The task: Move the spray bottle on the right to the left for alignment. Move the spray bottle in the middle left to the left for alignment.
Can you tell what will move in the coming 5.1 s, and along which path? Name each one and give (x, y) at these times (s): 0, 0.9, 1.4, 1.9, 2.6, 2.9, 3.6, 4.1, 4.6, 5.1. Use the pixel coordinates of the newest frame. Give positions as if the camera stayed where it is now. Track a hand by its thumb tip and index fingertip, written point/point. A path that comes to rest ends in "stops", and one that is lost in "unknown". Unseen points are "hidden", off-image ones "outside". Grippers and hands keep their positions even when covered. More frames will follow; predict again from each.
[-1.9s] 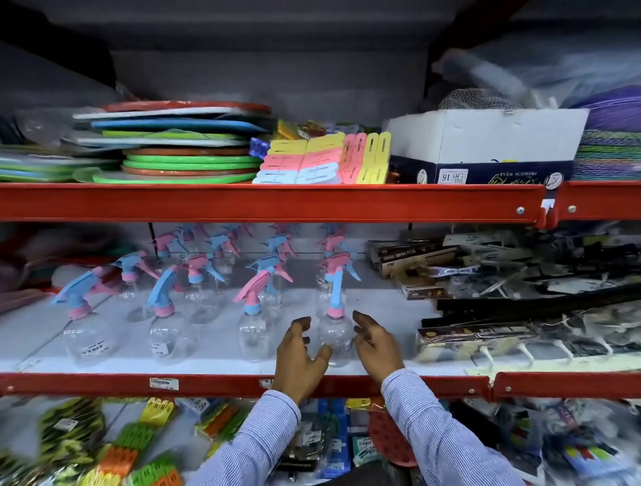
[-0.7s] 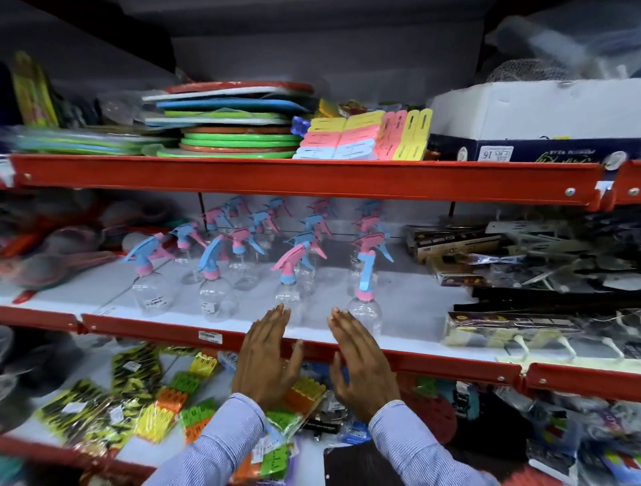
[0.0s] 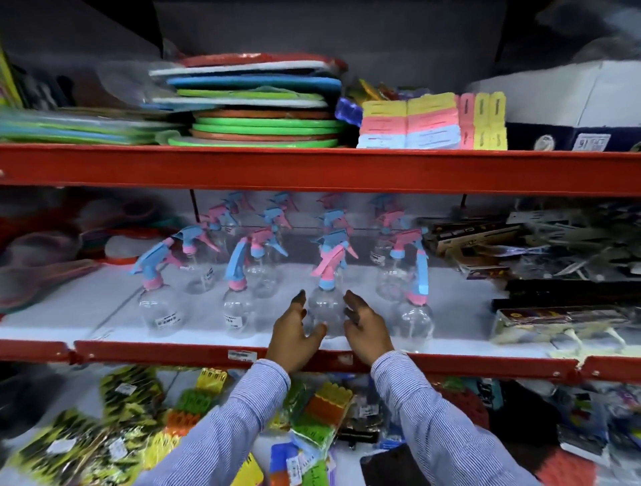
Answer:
left hand: (324, 325)/(303, 292) (318, 336)/(299, 302) (265, 357)/(240, 315) (235, 324)/(210, 292) (232, 324)/(222, 295) (183, 335)/(182, 307) (152, 317)/(140, 292) (147, 323)/(138, 297) (137, 326)/(127, 309) (136, 326)/(127, 301)
right hand: (349, 322)/(346, 294) (346, 341)/(352, 303) (307, 359)/(302, 313) (256, 320)/(268, 286) (255, 328)/(261, 296) (234, 340)/(230, 301) (169, 316)/(181, 291) (166, 325)/(175, 298) (169, 328)/(174, 297) (162, 331)/(180, 303)

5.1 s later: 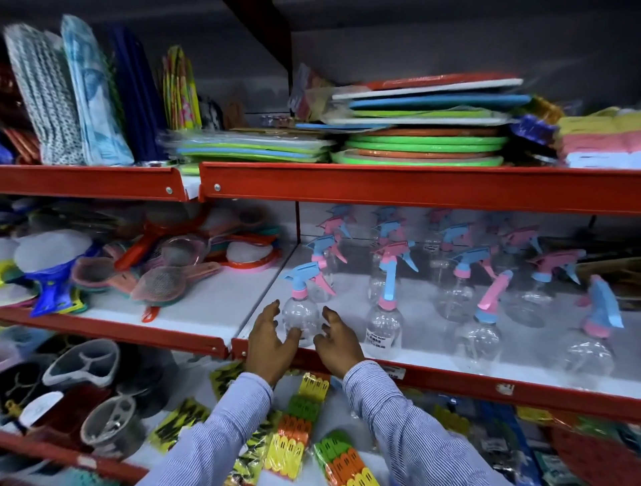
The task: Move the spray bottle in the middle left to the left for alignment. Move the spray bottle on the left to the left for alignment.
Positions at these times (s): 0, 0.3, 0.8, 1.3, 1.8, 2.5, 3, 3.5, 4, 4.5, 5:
left hand: (298, 330)/(281, 305) (297, 329)/(288, 304) (293, 331)/(287, 304) (295, 329)/(287, 303) (318, 332)/(323, 323) (377, 339)/(370, 312) (379, 337)/(370, 313) (375, 336)/(370, 310) (371, 334)/(373, 314) (466, 358)/(459, 335) (481, 354)/(464, 328)
right hand: (316, 337)/(322, 311) (320, 340)/(319, 314) (320, 339)/(319, 314) (319, 338)/(320, 311) (370, 345)/(352, 336) (401, 343)/(398, 321) (403, 343)/(402, 318) (404, 342)/(403, 324) (427, 352)/(420, 334) (508, 360)/(512, 333) (505, 359)/(499, 331)

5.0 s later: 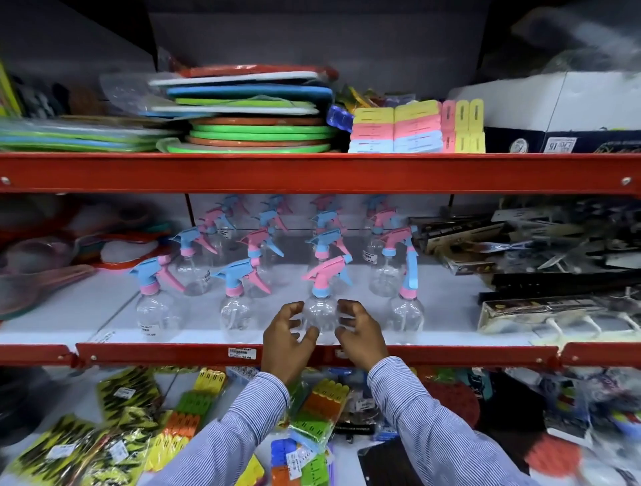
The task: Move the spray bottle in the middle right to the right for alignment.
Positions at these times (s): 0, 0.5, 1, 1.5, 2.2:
left hand: (316, 326)/(306, 304) (316, 324)/(308, 302) (312, 324)/(303, 300) (385, 339)/(382, 319) (405, 328)/(385, 299)
right hand: (339, 328)/(339, 304) (341, 328)/(341, 308) (352, 332)/(345, 309) (436, 336)/(429, 321) (427, 329)/(422, 307)

